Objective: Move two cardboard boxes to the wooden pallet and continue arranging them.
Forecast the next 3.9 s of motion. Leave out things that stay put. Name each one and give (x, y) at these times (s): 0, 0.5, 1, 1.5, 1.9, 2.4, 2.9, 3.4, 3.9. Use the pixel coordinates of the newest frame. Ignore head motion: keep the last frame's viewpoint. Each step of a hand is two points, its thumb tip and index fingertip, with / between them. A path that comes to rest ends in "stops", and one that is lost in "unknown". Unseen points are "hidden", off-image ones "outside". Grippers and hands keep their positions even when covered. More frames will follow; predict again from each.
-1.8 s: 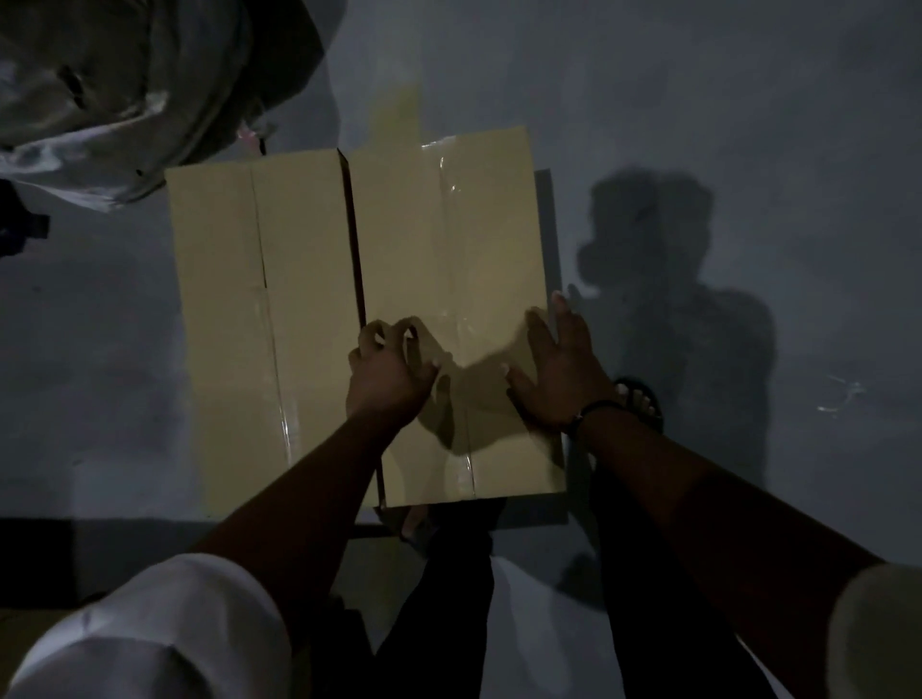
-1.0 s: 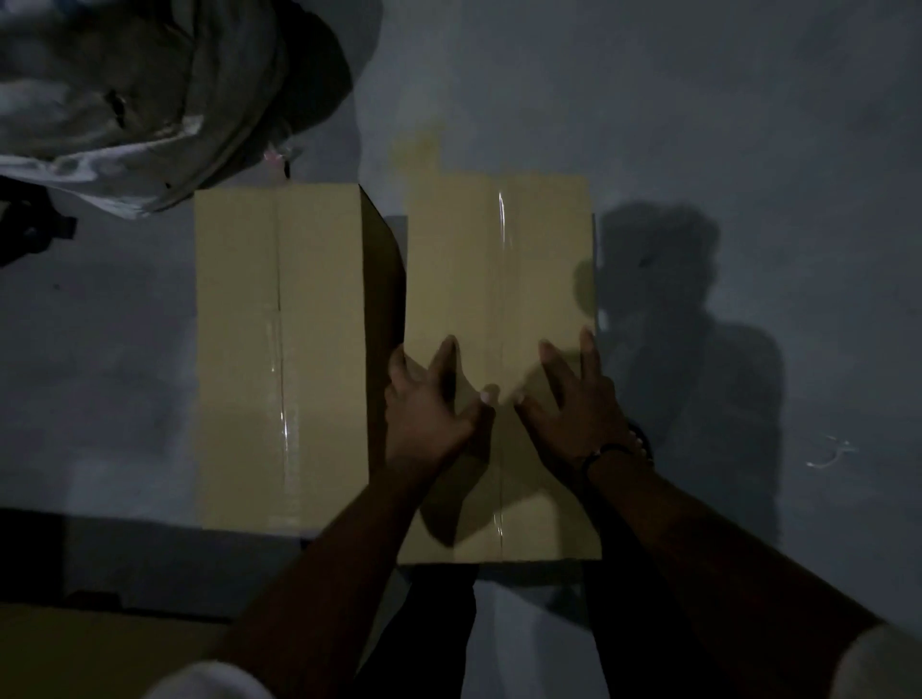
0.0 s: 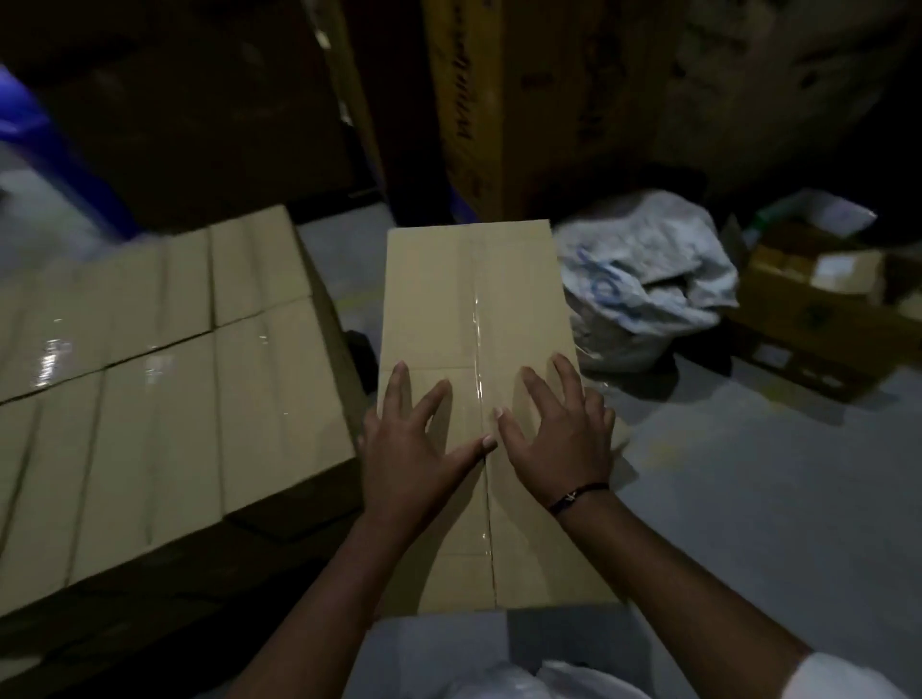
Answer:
taped brown cardboard box: (481, 396) (44, 423) outside outside outside outside outside outside outside
left hand: (495, 437)/(444, 378) outside outside outside outside outside outside outside outside
right hand: (501, 411)/(525, 370) outside/(42, 369) outside outside outside outside outside outside outside

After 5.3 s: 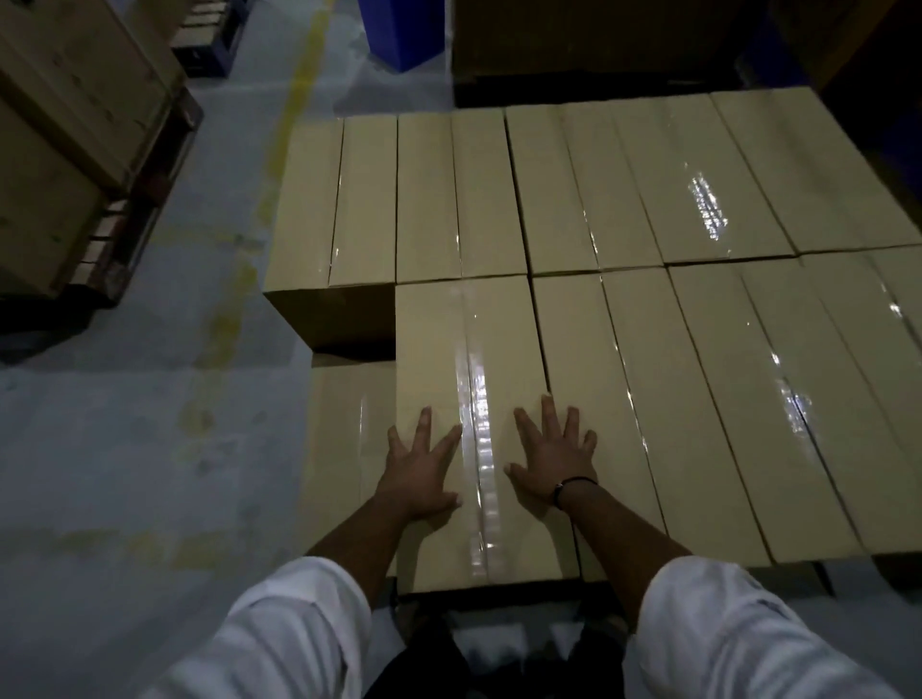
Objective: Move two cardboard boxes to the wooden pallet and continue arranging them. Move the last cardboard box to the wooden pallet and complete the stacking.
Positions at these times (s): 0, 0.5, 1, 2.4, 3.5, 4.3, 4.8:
left hand: (461, 500)/(457, 426) (465, 582)/(461, 478) (440, 605)/(465, 500) (452, 551)/(440, 481) outside/(822, 658) outside outside
right hand: (508, 466)/(523, 407) (542, 602)/(550, 495) (582, 573)/(552, 500) (549, 534)/(554, 497) outside outside outside

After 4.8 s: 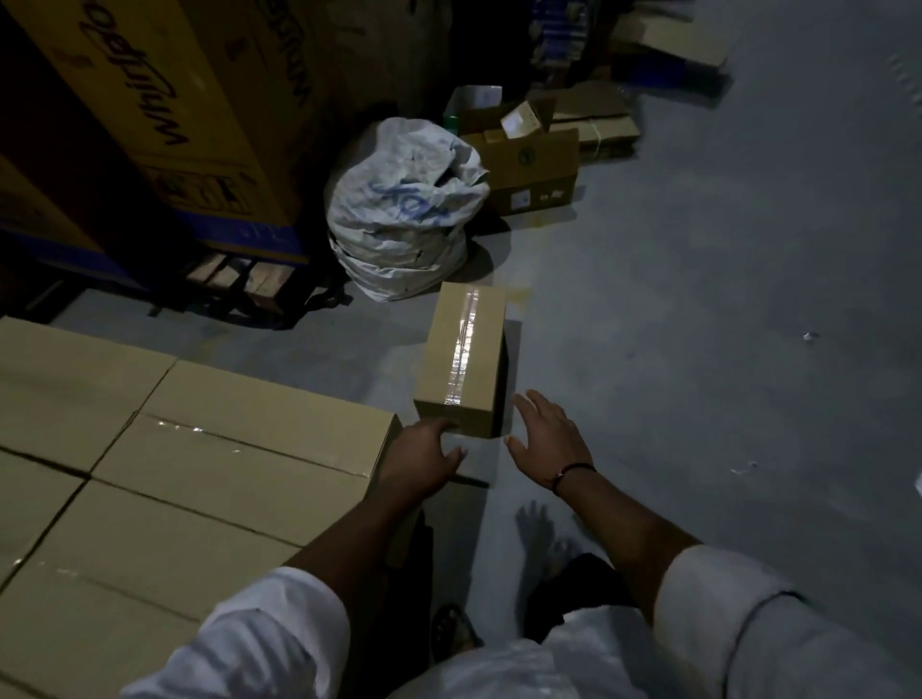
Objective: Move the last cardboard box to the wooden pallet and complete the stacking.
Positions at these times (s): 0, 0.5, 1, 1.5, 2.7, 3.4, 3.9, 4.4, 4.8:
taped brown cardboard box: (464, 350) (464, 350) (464, 350) (464, 350) (470, 334) (443, 212) (461, 300) (521, 596) outside
left hand: (467, 445)/(455, 420) (494, 325)/(480, 313) (468, 295)/(457, 290) (452, 298)/(447, 296) (476, 310)/(459, 299) (460, 151)/(414, 157) (537, 210)/(445, 251) (673, 548)/outside outside
right hand: (510, 432)/(521, 391) (523, 324)/(527, 299) (500, 291)/(505, 274) (483, 299)/(492, 287) (476, 313)/(488, 302) (454, 169)/(449, 150) (508, 224)/(446, 196) (615, 557)/(481, 533) outside

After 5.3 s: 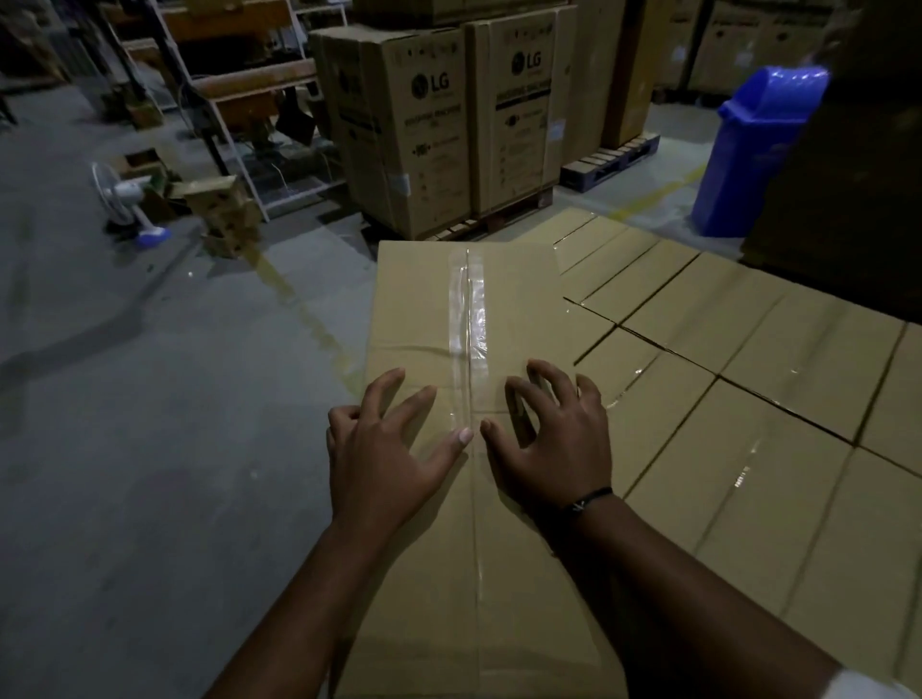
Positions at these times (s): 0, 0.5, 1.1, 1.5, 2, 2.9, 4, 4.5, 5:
taped brown cardboard box: (473, 440) (313, 353) (349, 304) (389, 299) (431, 300) (449, 315) stops
left hand: (467, 432)/(432, 385) (291, 332)/(289, 297) (337, 290)/(342, 263) (374, 289)/(387, 267) (407, 292)/(429, 275) (425, 310)/(444, 296) (372, 352)/(407, 328) stops
right hand: (489, 423)/(512, 381) (306, 334)/(342, 313) (348, 289)/(373, 282) (390, 285)/(415, 285) (433, 291)/(459, 289) (454, 308)/(478, 305) (407, 374)/(431, 356) (416, 375)/(432, 356) (421, 378)/(434, 358)

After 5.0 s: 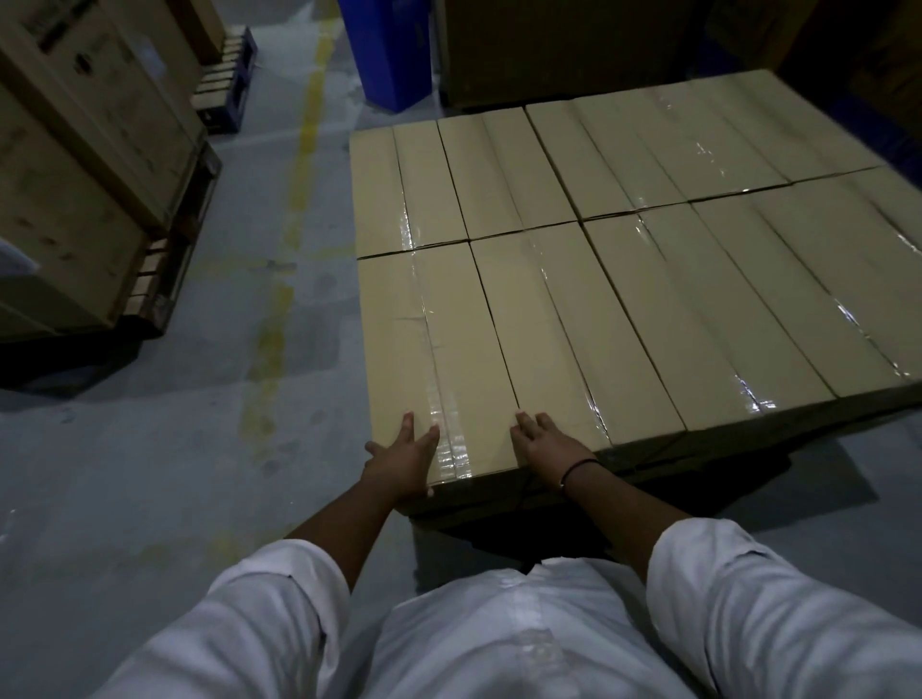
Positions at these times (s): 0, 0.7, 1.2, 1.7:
left hand: (432, 494)/(435, 426) (490, 487)/(487, 425) (552, 459)/(559, 433) (564, 467)/(560, 427)
right hand: (543, 454)/(515, 418) (584, 457)/(567, 431) (698, 439)/(676, 416) (704, 425)/(685, 413)

